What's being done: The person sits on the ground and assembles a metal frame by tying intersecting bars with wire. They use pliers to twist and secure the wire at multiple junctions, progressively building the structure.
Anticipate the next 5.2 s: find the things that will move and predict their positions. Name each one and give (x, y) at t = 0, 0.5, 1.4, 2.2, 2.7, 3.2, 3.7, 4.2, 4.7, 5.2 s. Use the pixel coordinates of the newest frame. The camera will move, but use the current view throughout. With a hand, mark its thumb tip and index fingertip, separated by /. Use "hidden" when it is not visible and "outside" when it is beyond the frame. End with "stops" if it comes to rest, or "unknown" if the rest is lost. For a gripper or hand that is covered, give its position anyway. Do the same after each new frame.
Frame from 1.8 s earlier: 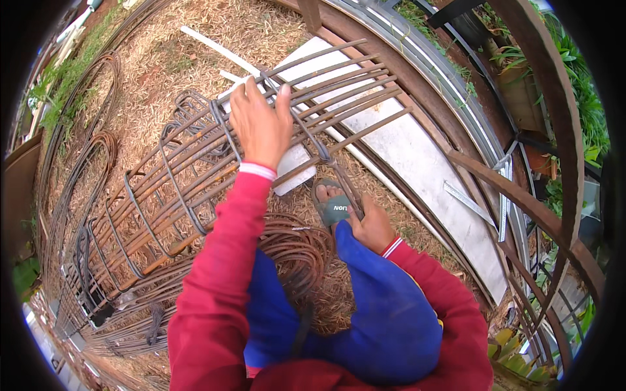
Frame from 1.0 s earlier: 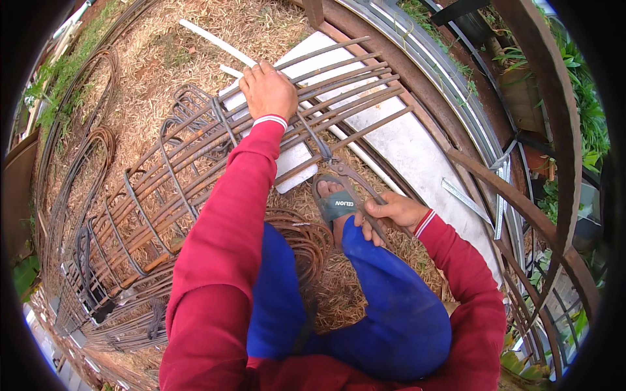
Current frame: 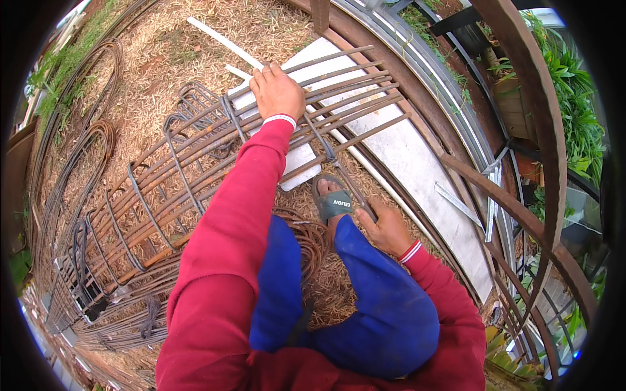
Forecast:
right hand: (360, 214)/(366, 204) (346, 204)/(348, 186) (370, 212)/(384, 184) (356, 209)/(363, 189) (371, 212)/(374, 203) (348, 200)/(352, 185) (349, 213)/(347, 216) (361, 219)/(376, 191) (364, 211)/(369, 194) (351, 201)/(353, 185)

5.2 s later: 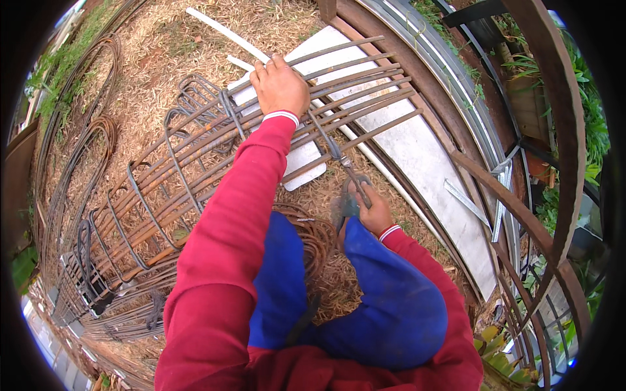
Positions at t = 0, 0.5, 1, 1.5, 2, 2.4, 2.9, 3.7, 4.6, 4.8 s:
left hand: (288, 70)/(274, 56) (289, 70)/(275, 54) (291, 68)/(276, 54) (290, 69)/(276, 55) (290, 68)/(276, 54) (291, 68)/(277, 55) (290, 69)/(276, 55) (287, 69)/(274, 55) (368, 173)/(375, 186) (373, 167)/(382, 183)
right hand: (358, 198)/(360, 181) (374, 207)/(366, 225) (365, 221)/(378, 190) (373, 204)/(381, 180) (381, 206)/(382, 194) (380, 208)/(381, 195) (361, 203)/(366, 183) (366, 208)/(357, 220) (361, 230)/(368, 193) (374, 216)/(390, 192)

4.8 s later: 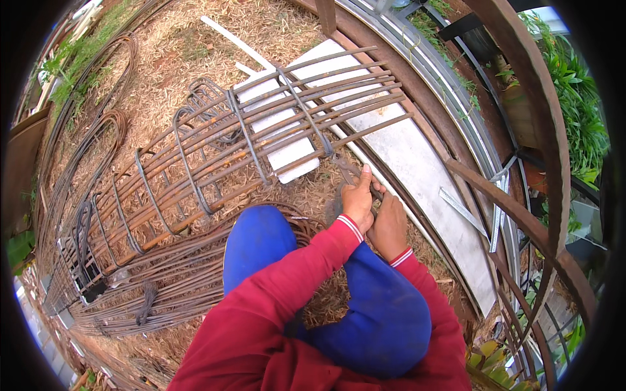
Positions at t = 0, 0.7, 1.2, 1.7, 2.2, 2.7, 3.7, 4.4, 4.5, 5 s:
rusty metal pliers: (358, 179) (354, 184) (353, 196) (333, 216) (332, 215) (332, 207) (334, 183) stops
left hand: (365, 167)/(374, 183) (359, 163)/(364, 177) (348, 173)/(356, 185) (324, 188)/(332, 198) (323, 191)/(328, 196) (379, 182)/(350, 145) (329, 102)/(293, 72) (346, 88)/(302, 62) (345, 88)/(303, 62) (294, 84)/(271, 70)
right hand: (366, 217)/(383, 193) (358, 220)/(369, 209) (355, 231)/(358, 216) (349, 155)/(386, 90) (348, 151)/(383, 89) (348, 147)/(383, 89) (327, 90)/(359, 38) (313, 70)/(347, 25) (313, 71)/(347, 26) unknown

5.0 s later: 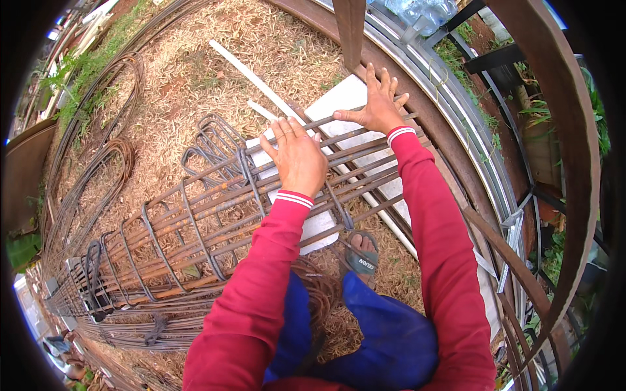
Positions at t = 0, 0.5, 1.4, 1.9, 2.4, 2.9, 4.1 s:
left hand: (314, 137)/(288, 118) (311, 133)/(305, 114) (322, 130)/(313, 113) (360, 142)/(321, 113) stops

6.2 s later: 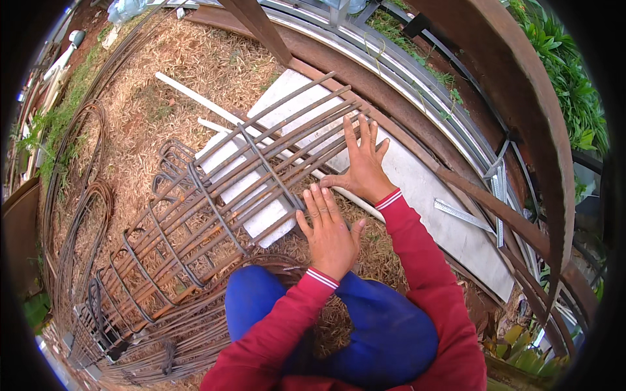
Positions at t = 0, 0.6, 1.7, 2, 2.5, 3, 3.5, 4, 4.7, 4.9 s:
left hand: (361, 217)/(321, 188) (361, 207)/(318, 186) (355, 209)/(313, 186) (359, 209)/(317, 187) (357, 204)/(310, 179) (298, 127)/(252, 111) (305, 124)/(261, 108) (294, 122)/(255, 107) (295, 233)/(291, 237) (296, 222)/(300, 227)

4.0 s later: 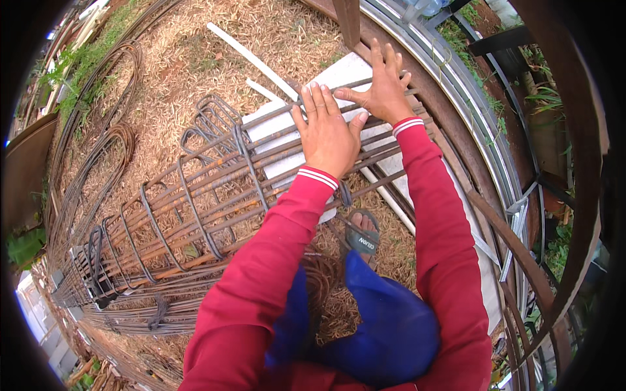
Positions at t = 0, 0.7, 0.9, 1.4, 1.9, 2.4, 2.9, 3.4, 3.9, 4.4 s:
rusty metal pliers: (349, 231) (337, 220) (345, 232) (393, 201) (393, 201) (393, 201) (393, 201) (393, 201) (393, 201) hidden
thin piece of tie wire: hidden hidden (317, 213) (319, 214) (345, 225) (361, 241) (330, 210) (315, 129) (303, 119) (297, 156)
left hand: (358, 113)/(320, 86) (323, 222)/(316, 224) (326, 211)/(327, 216) (323, 213)/(320, 215) (344, 224)/(344, 220) (352, 250)/(352, 241) (302, 202)/(301, 199) (270, 120)/(272, 102) (280, 111)/(283, 105) (275, 147)/(293, 146)
right hand: (335, 98)/(376, 44) (348, 238)/(345, 216) (355, 248)/(350, 223) (350, 221)/(352, 211) (350, 230)/(351, 226) (370, 245)/(368, 247) (358, 245)/(353, 231) (351, 156)/(345, 153) (334, 133)/(323, 136) (314, 166)/(307, 157)

